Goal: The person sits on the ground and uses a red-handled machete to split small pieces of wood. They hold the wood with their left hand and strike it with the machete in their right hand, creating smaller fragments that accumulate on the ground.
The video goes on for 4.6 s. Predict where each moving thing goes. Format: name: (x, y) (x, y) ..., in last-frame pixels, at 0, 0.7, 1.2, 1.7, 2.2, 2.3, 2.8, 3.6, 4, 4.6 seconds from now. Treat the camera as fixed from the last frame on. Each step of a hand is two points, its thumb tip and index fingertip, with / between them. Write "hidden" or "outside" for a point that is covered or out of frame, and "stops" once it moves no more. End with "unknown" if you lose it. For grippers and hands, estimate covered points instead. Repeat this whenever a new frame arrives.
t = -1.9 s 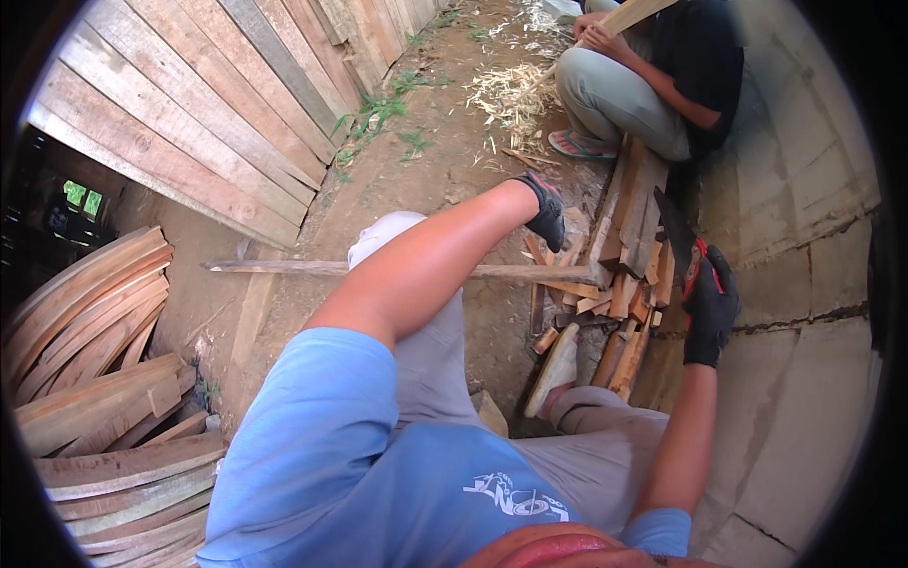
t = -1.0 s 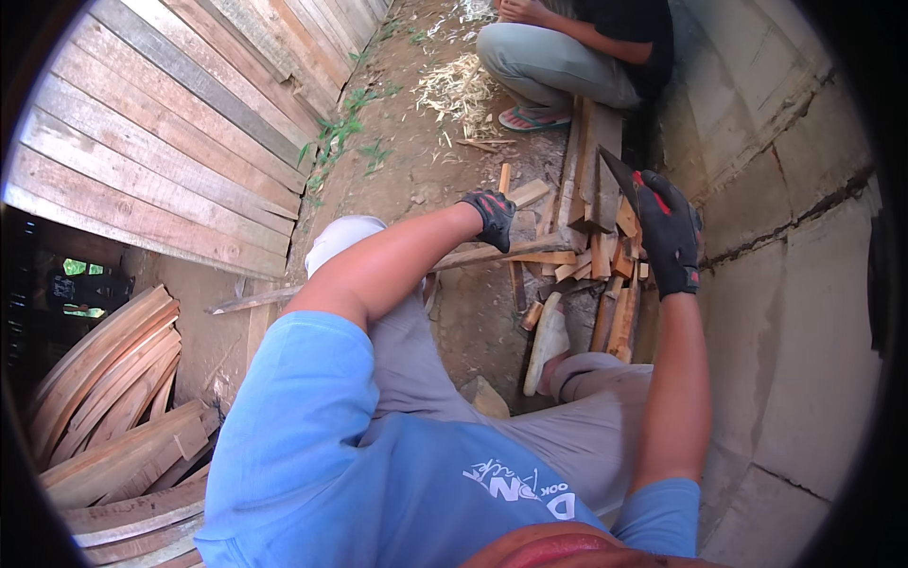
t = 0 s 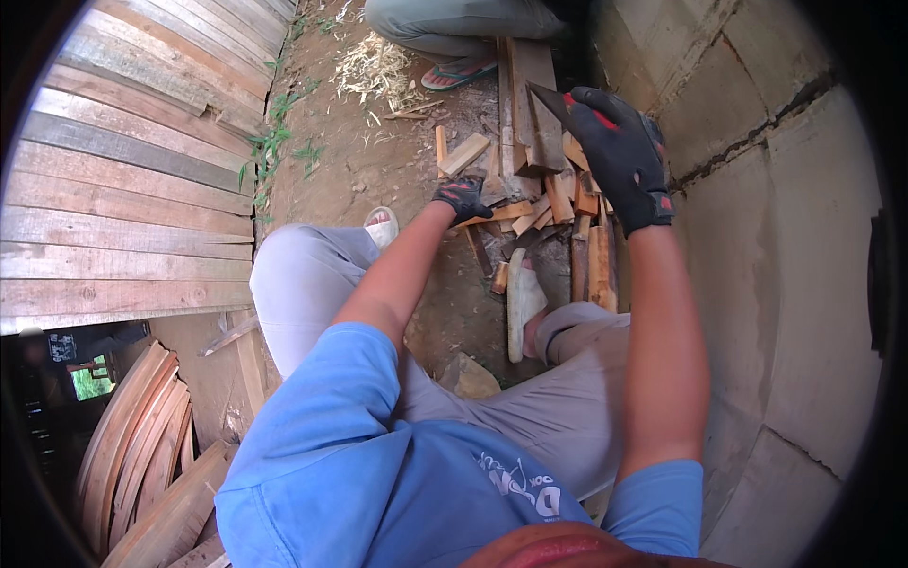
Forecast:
red-handled saw-like machete: (559, 106) (562, 103) (561, 103) (561, 101) (570, 98) (579, 99) (645, 83) (671, 94) (654, 88) (620, 84)
long wooden stick: (451, 226) (451, 226) (445, 222) (401, 244) (402, 239) (397, 237) (370, 216) (418, 220) (408, 223) (383, 228)
left hand: (492, 217)/(480, 182) (489, 217)/(479, 184) (495, 225)/(481, 190) (496, 225)/(480, 197) (479, 202)/(475, 189) (478, 196)/(473, 179) (458, 149)/(449, 126) (565, 130)/(561, 114) (581, 153)/(559, 107) (481, 194)/(469, 164)
right hand: (583, 106)/(581, 97) (578, 108)/(575, 98) (581, 106)/(580, 95) (583, 107)/(586, 96) (594, 98)/(594, 91) (607, 92)/(607, 88) (660, 81)/(657, 73) (660, 78)/(661, 73) (649, 80)/(649, 70) (635, 94)/(641, 83)

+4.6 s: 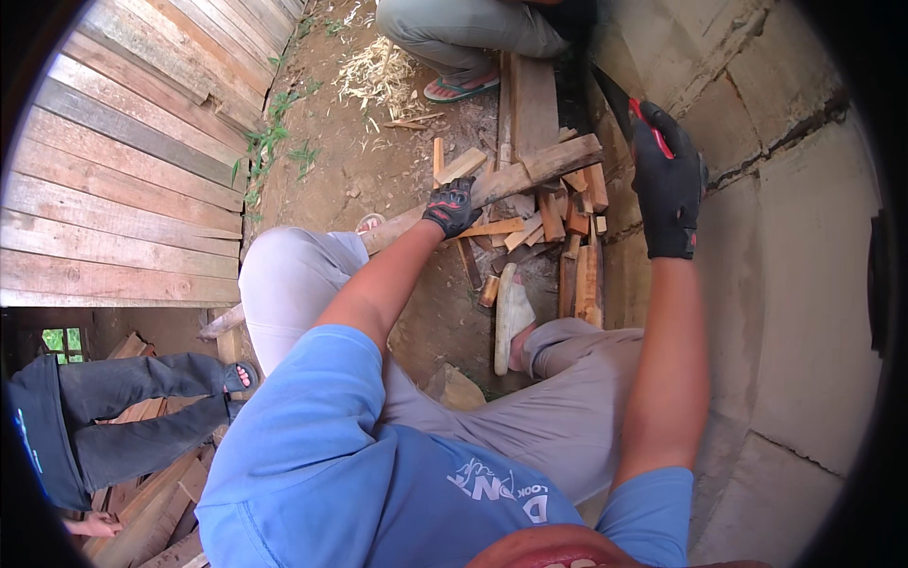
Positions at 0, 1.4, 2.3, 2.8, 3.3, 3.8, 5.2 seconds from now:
red-handled saw-like machete: (629, 114) (522, 231) (519, 237) (543, 231) (579, 253) (522, 197) (516, 180)
right hand: (642, 124)/(648, 113) (534, 279)/(535, 248) (526, 296)/(528, 268) (568, 274)/(574, 249) (603, 313)/(615, 285) (549, 232)/(558, 210) (535, 209)/(537, 190)

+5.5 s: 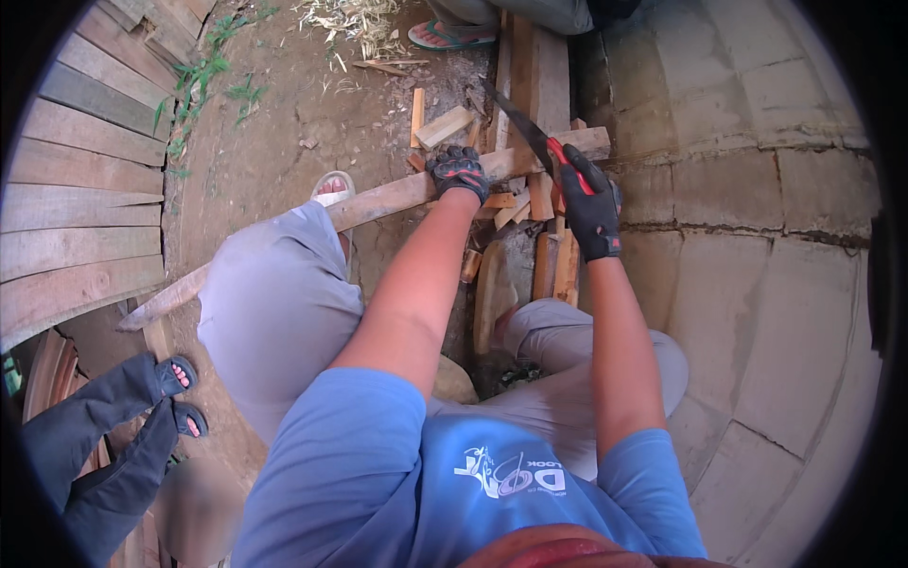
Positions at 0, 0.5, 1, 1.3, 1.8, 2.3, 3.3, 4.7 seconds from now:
red-handled saw-like machete: (545, 146) (596, 246) (544, 146) (592, 235) (597, 261) (550, 157) (545, 148) (604, 255)
left hand: (476, 179)/(464, 154) (477, 182)/(464, 155) (475, 185)/(465, 156) (473, 180)/(459, 154) (481, 177)/(474, 158) (487, 178)/(481, 165) stops
right hand: (568, 169)/(570, 149) (623, 295)/(624, 274) (565, 173)/(563, 156) (618, 280)/(624, 253) (613, 330)/(627, 297) (572, 182)/(574, 160) (559, 176)/(560, 158) (632, 314)/(636, 292)

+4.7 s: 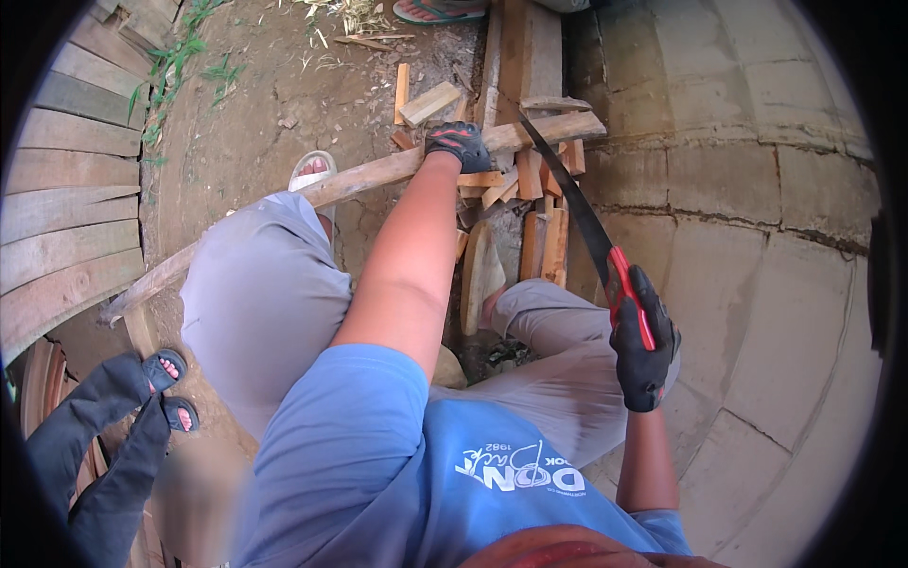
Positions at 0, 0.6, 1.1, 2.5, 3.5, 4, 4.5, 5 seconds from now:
red-handled saw-like machete: (599, 241) (554, 144) (556, 159) (606, 242) (576, 169) (552, 151) (606, 246) (527, 119)
right hand: (627, 304)/(630, 280) (573, 177)/(579, 156) (579, 201)/(585, 175) (624, 291)/(626, 270) (603, 209)/(607, 186) (574, 175)/(573, 153) (635, 302)/(637, 279) (544, 150)/(548, 131)

